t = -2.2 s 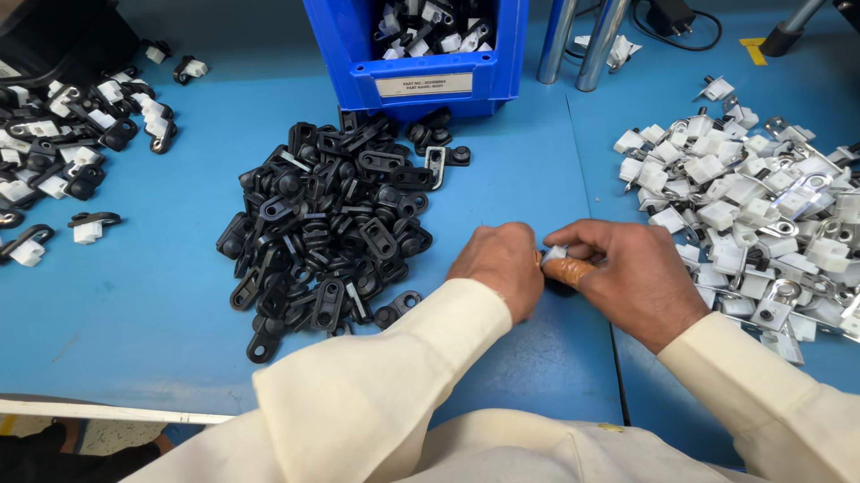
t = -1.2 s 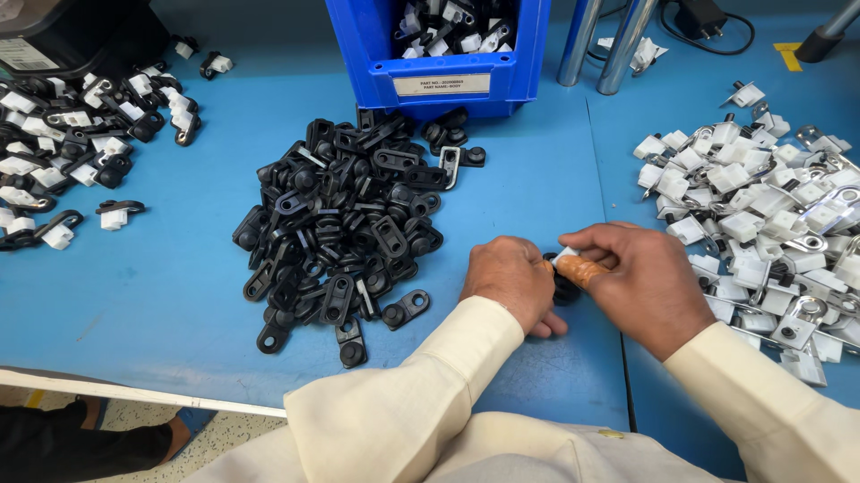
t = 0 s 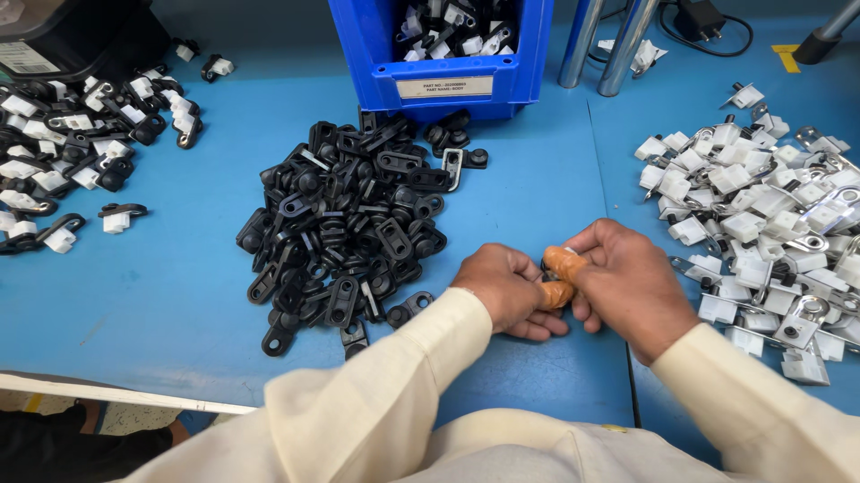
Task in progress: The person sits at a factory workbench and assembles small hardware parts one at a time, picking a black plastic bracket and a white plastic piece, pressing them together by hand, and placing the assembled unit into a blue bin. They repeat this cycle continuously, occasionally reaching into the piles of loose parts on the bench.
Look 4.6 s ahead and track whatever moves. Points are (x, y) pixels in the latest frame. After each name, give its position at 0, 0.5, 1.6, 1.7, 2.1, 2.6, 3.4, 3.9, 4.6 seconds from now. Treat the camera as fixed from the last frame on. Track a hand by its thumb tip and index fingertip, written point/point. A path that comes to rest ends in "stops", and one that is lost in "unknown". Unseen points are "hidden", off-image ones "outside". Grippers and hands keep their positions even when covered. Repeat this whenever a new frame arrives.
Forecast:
black plastic bracket: (551, 275) (556, 274) (553, 270) (556, 270) (567, 267) (570, 262) (562, 258) (561, 256) (573, 265)
left hand: (556, 285)/(548, 291) (557, 284)/(559, 291) (561, 280)/(556, 293) (559, 280)/(558, 292) (563, 282)/(566, 290) (576, 272)/(568, 286) (571, 280)/(572, 285) (570, 277)/(574, 279) (556, 279)/(560, 265)
right hand: (555, 257)/(564, 261) (579, 262)/(577, 273) (589, 254)/(570, 270) (592, 254)/(576, 277) (601, 266)/(588, 268) (603, 265)/(587, 273) (601, 270)/(591, 280) (602, 271)/(588, 283) (636, 245)/(616, 264)

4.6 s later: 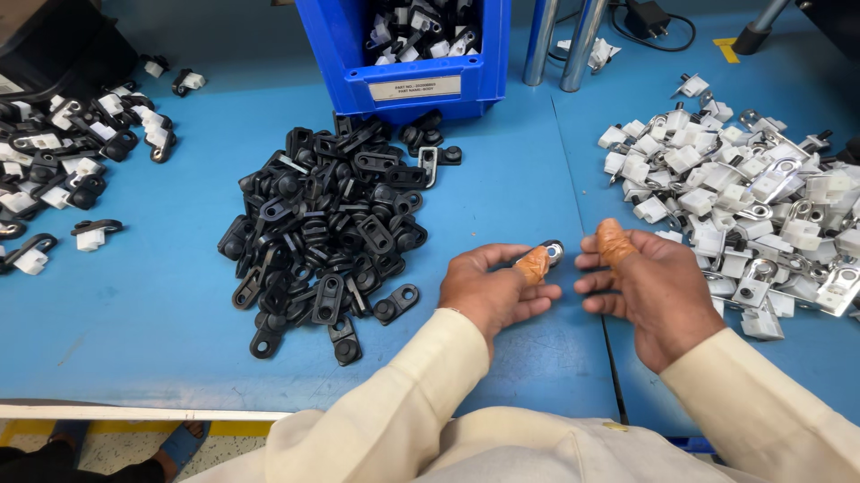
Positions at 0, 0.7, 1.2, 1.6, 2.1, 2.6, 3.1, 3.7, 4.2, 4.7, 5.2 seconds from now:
black plastic bracket: (548, 254) (565, 264) (568, 253) (563, 259) (567, 260) (556, 259) (530, 281) hidden hidden hidden hidden
white plastic piece with metal plate: (551, 252) (568, 262) (570, 251) (564, 257) (567, 257) (565, 249) (521, 270) hidden hidden hidden hidden
black plastic bracket: (447, 156) (447, 156) (447, 156) (447, 156) (447, 156) (447, 156) (447, 156) (462, 150) (573, 227) (539, 273) (521, 277)
white plastic piece with metal plate: (611, 137) (611, 137) (611, 137) (611, 137) (611, 137) (611, 137) (611, 137) (611, 137) (611, 137) (617, 139) (569, 196)
left hand: (532, 268)/(536, 255) (546, 276)/(550, 271) (552, 273)/(555, 269) (549, 266)/(549, 267) (547, 268)/(553, 263) (556, 287)/(528, 235) (502, 295)/(494, 271) (469, 322)/(469, 311) (484, 232)/(484, 214) (526, 278)/(530, 249) (506, 283)/(505, 259)
right hand: (604, 230)/(588, 250) (612, 259)/(589, 263) (604, 250)/(584, 266) (583, 264)/(570, 278) (577, 275)/(571, 281) (596, 253)/(580, 240) (532, 231)/(522, 237) (469, 163)/(468, 128) (584, 231)/(598, 216) (612, 129)/(631, 100) (572, 179)/(570, 167)

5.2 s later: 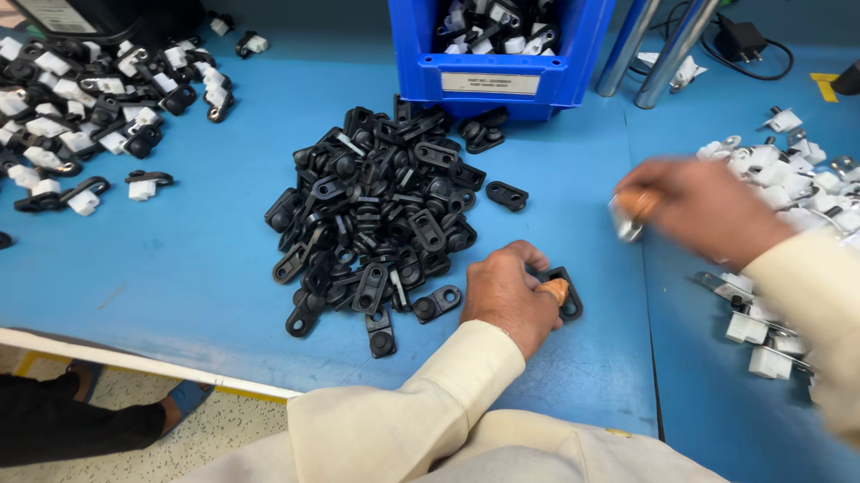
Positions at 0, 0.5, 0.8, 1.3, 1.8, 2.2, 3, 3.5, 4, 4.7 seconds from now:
black plastic bracket: (563, 294) (566, 295) (568, 296) (590, 289) (604, 306) (595, 305) (591, 312) (589, 309) (587, 308) (587, 318)
white plastic piece with metal plate: (626, 217) (631, 231) (637, 237) (621, 249) (618, 278) (607, 277) (597, 285) (592, 280) (595, 284) (593, 293)
left hand: (546, 297)/(546, 272) (551, 285)/(541, 279) (552, 283)/(541, 281) (576, 277)/(561, 277) (577, 292)/(561, 307) (565, 280)/(565, 293) (563, 300)/(563, 297) (559, 297)/(557, 303) (568, 297)/(548, 307) (562, 296)/(544, 314)
right hand: (629, 200)/(628, 186) (631, 253)/(628, 216) (632, 249)/(650, 218) (623, 266)/(624, 237) (613, 294)/(623, 266) (606, 294)/(614, 262) (590, 296)/(598, 274) (620, 305)/(595, 267) (590, 295)/(591, 271) (597, 314)/(593, 280)

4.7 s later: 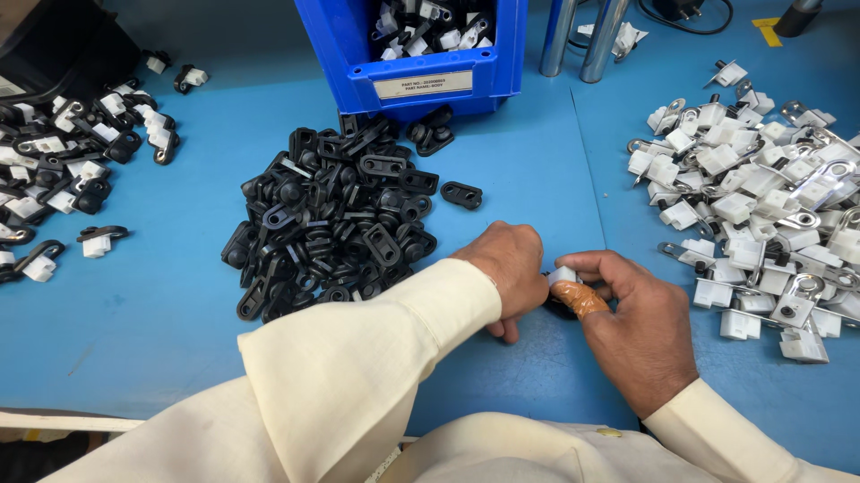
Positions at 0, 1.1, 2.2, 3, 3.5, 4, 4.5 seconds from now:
black plastic bracket: (560, 302) (558, 297) (558, 300) (557, 299) (557, 296) (555, 298) (548, 287)
left hand: (535, 283)/(521, 303) (516, 285)/(535, 291) (538, 291)/(531, 307) (541, 303)/(531, 302) (529, 307)/(532, 308) (533, 285)/(538, 305) (541, 307)/(537, 312)
right hand: (573, 295)/(565, 262) (580, 282)/(572, 256) (577, 302)/(564, 268) (555, 282)/(556, 261) (566, 276)/(558, 258) (584, 283)/(553, 255) (561, 277)/(553, 271)

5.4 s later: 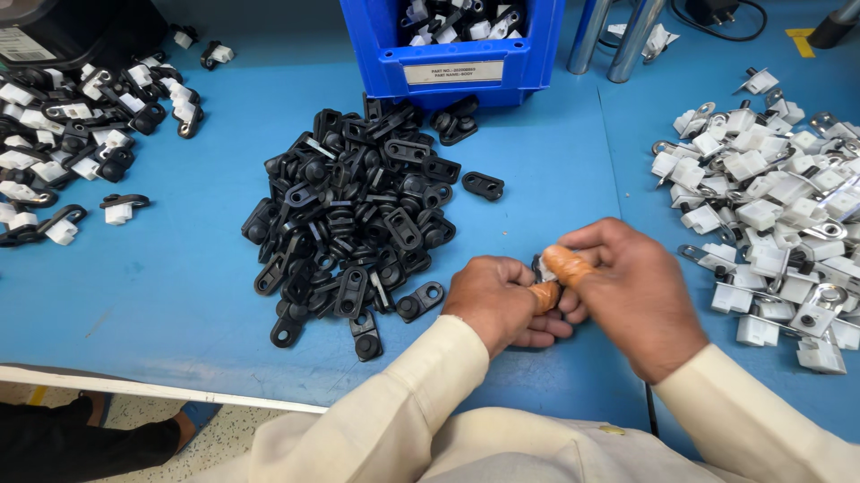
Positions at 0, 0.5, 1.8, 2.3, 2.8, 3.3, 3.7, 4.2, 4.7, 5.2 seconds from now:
black plastic bracket: (543, 278) (549, 281) (551, 257) (552, 257) (563, 269) (579, 268) (582, 254) (584, 274) stops
white plastic piece with metal plate: (547, 270) (547, 270) (551, 252) (549, 250) (563, 269) (582, 266) (585, 253) (584, 273) stops
left hand: (556, 283)/(555, 299) (552, 294)/(554, 296) (553, 275)/(552, 281) (554, 282)/(564, 283) (569, 274)/(572, 255) (567, 283)/(574, 278) (569, 270)/(578, 268) (571, 280)/(576, 277) (579, 286)/(573, 283) (572, 287)/(566, 277)
right hand: (550, 254)/(553, 252) (574, 274)/(567, 278) (598, 282)/(582, 265) (583, 280)/(570, 280) (593, 252)/(583, 263) (602, 258)/(594, 260) (600, 254)/(595, 269) (606, 264)/(595, 271) (618, 262)/(596, 260) (601, 256)/(590, 265)

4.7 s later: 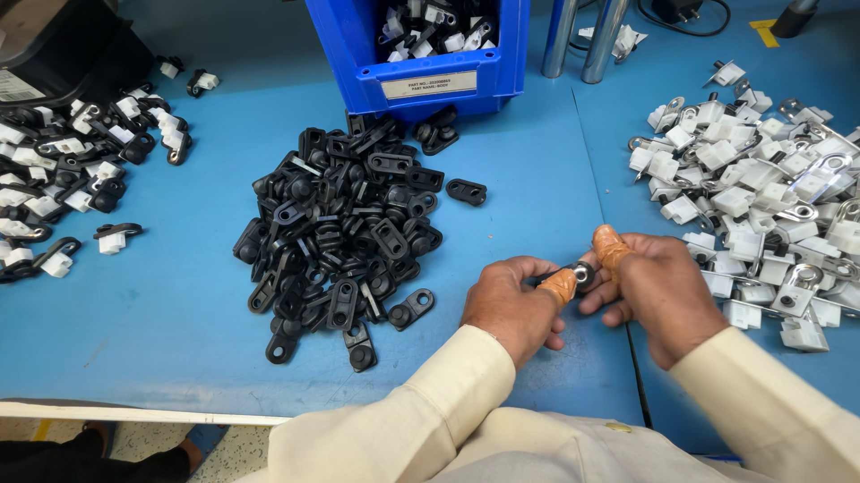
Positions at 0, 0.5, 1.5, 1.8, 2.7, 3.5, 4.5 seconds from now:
black plastic bracket: (570, 276) (569, 276) (564, 263) (547, 256) hidden hidden hidden
white plastic piece with metal plate: (578, 274) (576, 274) (566, 258) (552, 250) hidden hidden hidden
black plastic bracket: (466, 192) (466, 192) (466, 192) (466, 192) (476, 188) (520, 284) (517, 292)
white plastic piece with metal plate: hidden hidden hidden hidden hidden (664, 164) (597, 217)
left hand: (567, 284)/(562, 282) (561, 286)/(555, 276) (562, 270)/(555, 245) (546, 277)/(534, 230) (507, 316)/(509, 318) (536, 293)/(525, 282) (522, 281)/(510, 281)
right hand: (605, 259)/(584, 258) (588, 253)/(579, 264) (602, 236)/(581, 253) (592, 246)/(576, 248) (490, 202)/(501, 162) (657, 191)/(655, 167) (604, 225)/(613, 205)

